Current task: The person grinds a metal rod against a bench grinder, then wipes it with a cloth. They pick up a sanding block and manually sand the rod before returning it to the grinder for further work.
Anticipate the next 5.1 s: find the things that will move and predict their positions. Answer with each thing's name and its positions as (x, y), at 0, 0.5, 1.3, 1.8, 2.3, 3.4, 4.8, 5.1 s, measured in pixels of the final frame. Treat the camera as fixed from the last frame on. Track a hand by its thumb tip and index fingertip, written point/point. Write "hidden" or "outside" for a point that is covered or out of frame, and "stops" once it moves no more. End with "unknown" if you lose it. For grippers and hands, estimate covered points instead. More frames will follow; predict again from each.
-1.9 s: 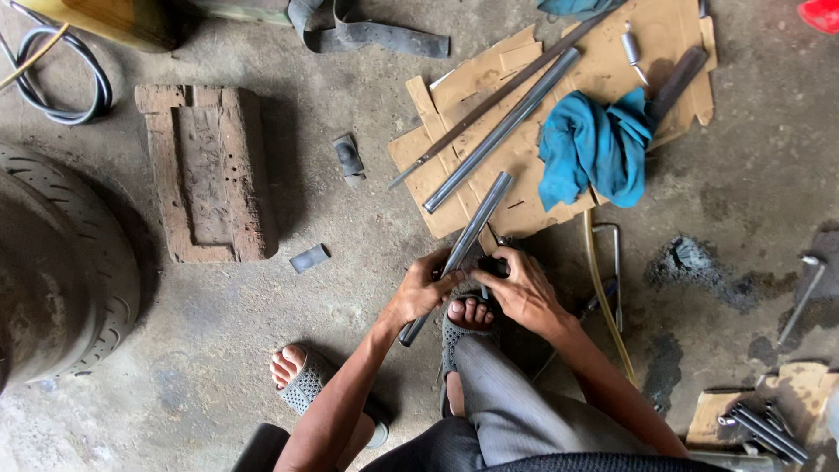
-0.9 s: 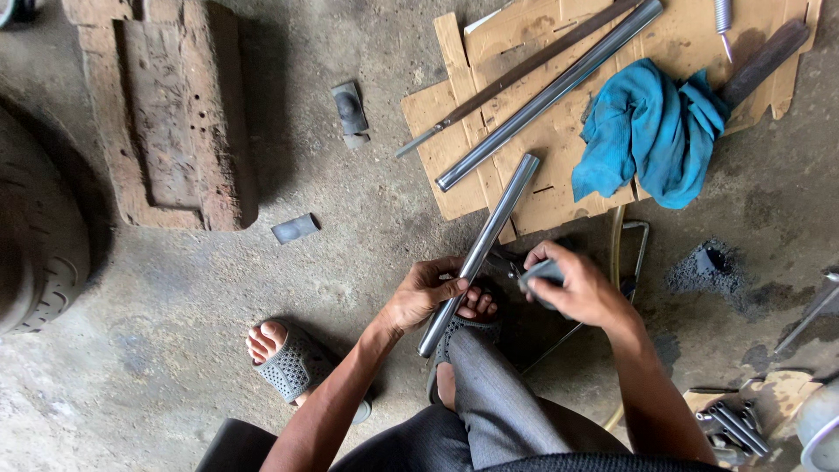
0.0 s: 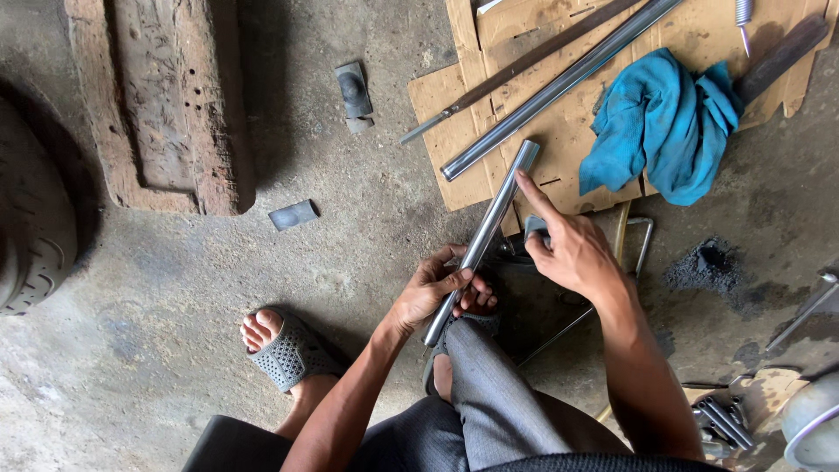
gray sandpaper sheet: (536, 231) (533, 244) (498, 300) (542, 259) (558, 237) (555, 234) (528, 230) (526, 226)
left hand: (470, 272)/(475, 255) (468, 273)/(471, 255) (463, 277)/(473, 254) (460, 277)/(470, 257) (470, 280)/(476, 257) (474, 281)/(477, 259) (485, 281)/(483, 260) (485, 277)/(484, 261)
right hand: (539, 234)/(523, 177) (528, 254)/(519, 236) (500, 305)/(477, 270) (554, 259)/(563, 234) (553, 244)/(569, 222) (537, 235)/(540, 232) (492, 235)/(495, 253) (487, 229)/(488, 244)

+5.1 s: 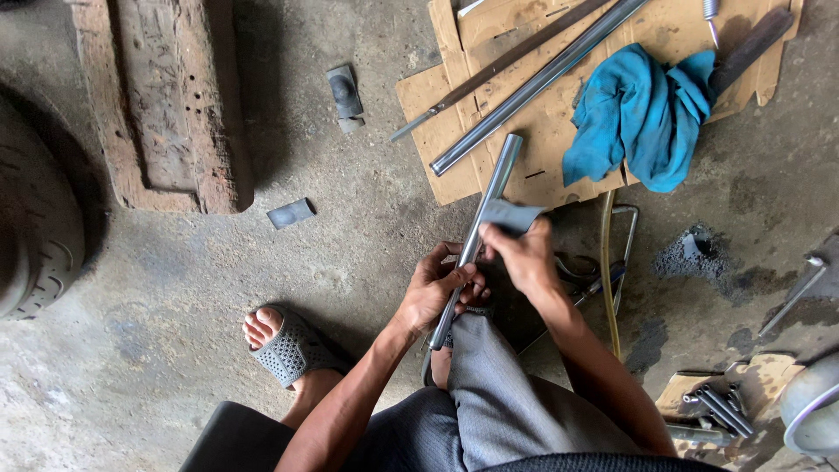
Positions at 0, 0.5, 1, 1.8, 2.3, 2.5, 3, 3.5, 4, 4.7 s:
shiny metal rod: (476, 240) (475, 241) (472, 242) (464, 244) (450, 230) (452, 228) (454, 229) (458, 229) (493, 204) (467, 194)
gray sandpaper sheet: (511, 216) (513, 208) (514, 197) (505, 195) (511, 197) (495, 205) (493, 196) (482, 218) (522, 326) (460, 389)
left hand: (475, 268)/(474, 254) (476, 267)/(475, 255) (472, 265)/(470, 254) (463, 263)/(462, 251) (436, 254)/(446, 239) (434, 254)/(446, 238) (437, 257)/(449, 240) (447, 257)/(453, 240) (460, 270)/(457, 245) (442, 269)/(436, 235)
right hand: (474, 221)/(476, 235) (473, 222)/(480, 249) (479, 221)/(486, 244) (470, 213)/(479, 234) (486, 202)/(488, 214) (474, 204)/(478, 213) (468, 209)/(471, 211) (462, 223)/(465, 221) (524, 255)/(521, 253) (475, 320)/(489, 306)

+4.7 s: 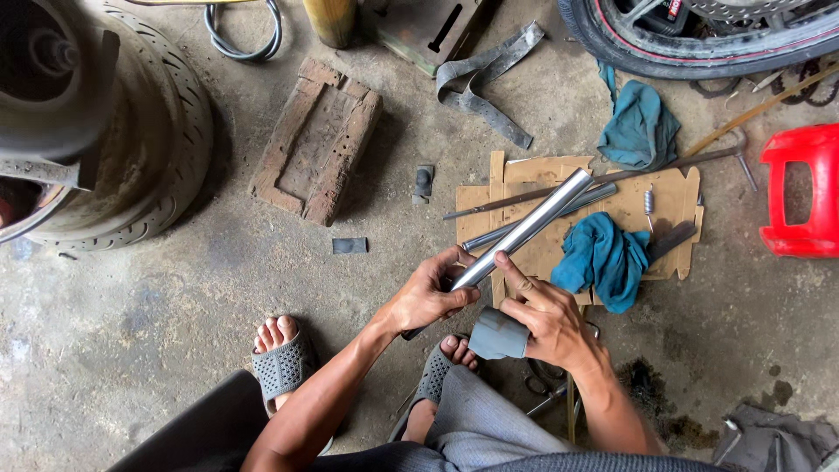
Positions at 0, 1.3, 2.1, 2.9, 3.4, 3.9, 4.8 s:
shiny metal rod: (506, 246) (503, 247) (502, 253) (504, 253) (483, 238) (475, 231) (462, 239)
gray sandpaper sheet: (498, 336) (499, 338) (520, 318) (525, 322) (522, 295) (473, 307) (473, 307)
black scissors: (540, 382) (540, 382) (540, 382) (540, 382) (540, 382) (515, 340) (519, 356)
left hand: (475, 294)/(475, 271) (478, 298)/(478, 273) (475, 302)/(478, 276) (473, 305)/(475, 275) (461, 288)/(461, 262) (461, 275)/(456, 254) (462, 287)/(451, 280)
right hand: (499, 323)/(510, 317) (492, 327)/(503, 317) (520, 292)/(518, 292) (522, 300)/(518, 293) (520, 306)/(514, 304) (508, 355)/(518, 335) (519, 371)/(523, 349)

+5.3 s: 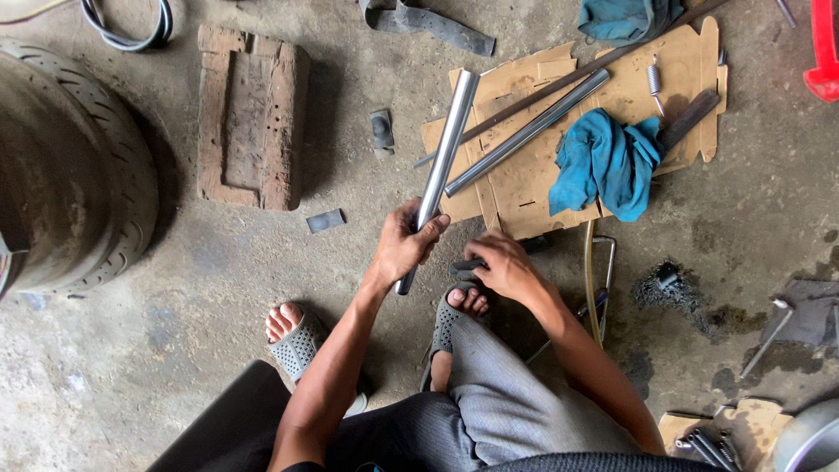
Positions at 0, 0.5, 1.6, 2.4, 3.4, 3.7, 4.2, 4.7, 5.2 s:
shiny metal rod: (438, 177) (422, 172) (409, 173) (439, 175) (631, 222) (558, 232) (428, 158) (440, 186) (501, 176)
gray sandpaper sheet: (468, 267) (467, 286) (463, 284) (477, 286) stops
bright blue cloth: (604, 164) (604, 164) (604, 164) (506, 213) (642, 166) (728, 61) (596, 132) stops
left hand: (447, 220)/(437, 227) (435, 205)/(429, 223) (437, 201)/(428, 224) (436, 191)/(461, 191) (551, 282)/(524, 285) (500, 282)/(505, 281) (468, 205)/(464, 185) (483, 208)/(471, 192) (423, 163)/(418, 142)
right hand: (474, 269)/(470, 261) (475, 281)/(465, 276) (488, 295)/(452, 274) (522, 241)/(528, 222) (701, 142)/(699, 123) (720, 92)/(702, 101) (522, 271)/(508, 240) (518, 285)/(519, 224) (511, 252)/(525, 261)

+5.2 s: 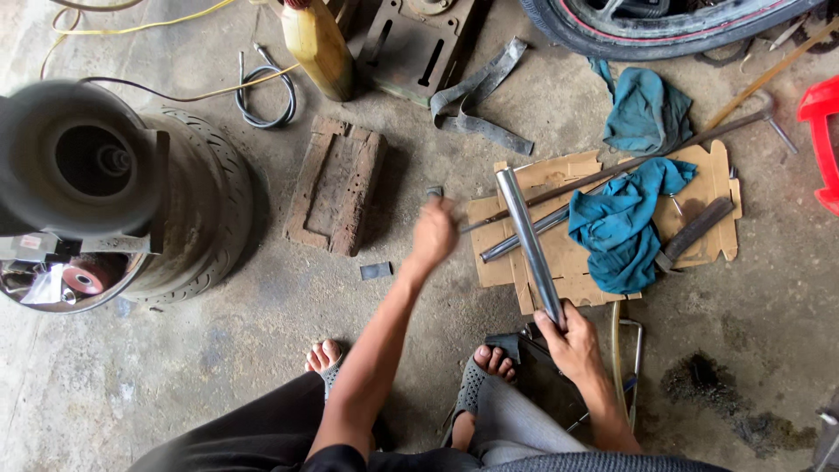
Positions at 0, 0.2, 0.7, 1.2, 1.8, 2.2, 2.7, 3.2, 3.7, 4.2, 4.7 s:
shiny metal rod: (532, 249) (536, 255) (513, 210) (408, 171) (341, 161) (330, 160) (303, 169) (320, 188) (545, 209) (483, 240) (356, 153)
small curled dark strip: (433, 194) (433, 194) (313, 162) (186, 170) (169, 164) (160, 166) (208, 232) (251, 292) (251, 292) (326, 286) (154, 172)
left hand: (466, 230)/(464, 214) (429, 206)/(427, 185) (331, 176)/(338, 180) (229, 176)/(237, 170) (211, 172)/(199, 166) (200, 171)/(185, 167) (267, 146)/(309, 157) (290, 141)/(314, 172) (373, 270)/(365, 269) (362, 265)/(360, 268) (234, 163)/(236, 152)
right hand: (538, 317)/(550, 327) (546, 320)/(559, 332) (573, 265)/(580, 228) (477, 213)/(491, 173) (409, 200)/(419, 159) (398, 194)/(405, 149) (397, 198)/(389, 154) (406, 228)/(392, 196) (560, 275)/(581, 293) (524, 283)/(554, 288) (408, 194)/(432, 143)

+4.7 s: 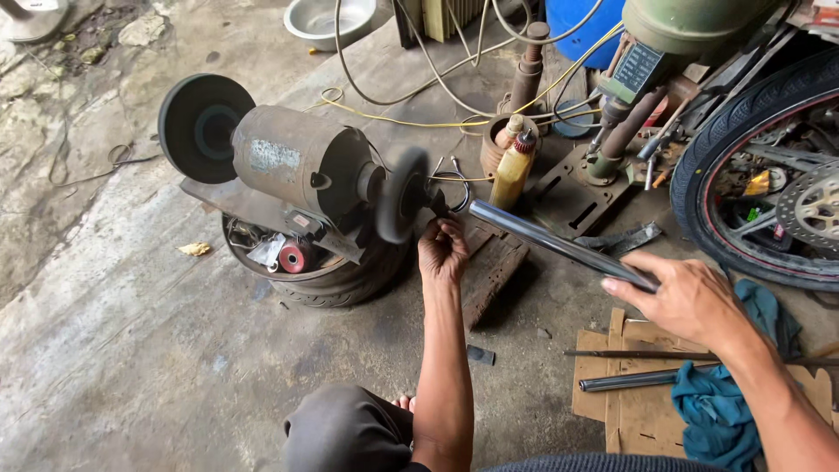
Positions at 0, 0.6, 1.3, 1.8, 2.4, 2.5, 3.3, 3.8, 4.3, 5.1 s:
shiny metal rod: (566, 246) (532, 234) (521, 221) (506, 228) (780, 273) (802, 285) (764, 287) (579, 238) (534, 233) (516, 232)
small curled dark strip: (439, 206) (425, 204) (415, 205) (475, 242) (530, 276) (560, 267) (652, 225) (459, 219) (418, 211) hidden
left hand: (441, 219)/(444, 213) (433, 218)/(432, 216) (428, 218)/(425, 218) (517, 227)/(520, 220) (530, 283)/(527, 279) (554, 273)/(553, 271) (624, 240)/(606, 240) (452, 229)/(454, 230) (429, 218)/(429, 213) (477, 225)/(485, 220)
right hand: (608, 287)/(623, 262) (572, 269)/(588, 246) (566, 250)/(579, 224) (563, 253)/(573, 240) (809, 329)/(834, 350) (835, 346)/outside (800, 336)/(811, 355) (625, 275)/(642, 252) (578, 267)/(590, 254) (557, 261)/(571, 254)

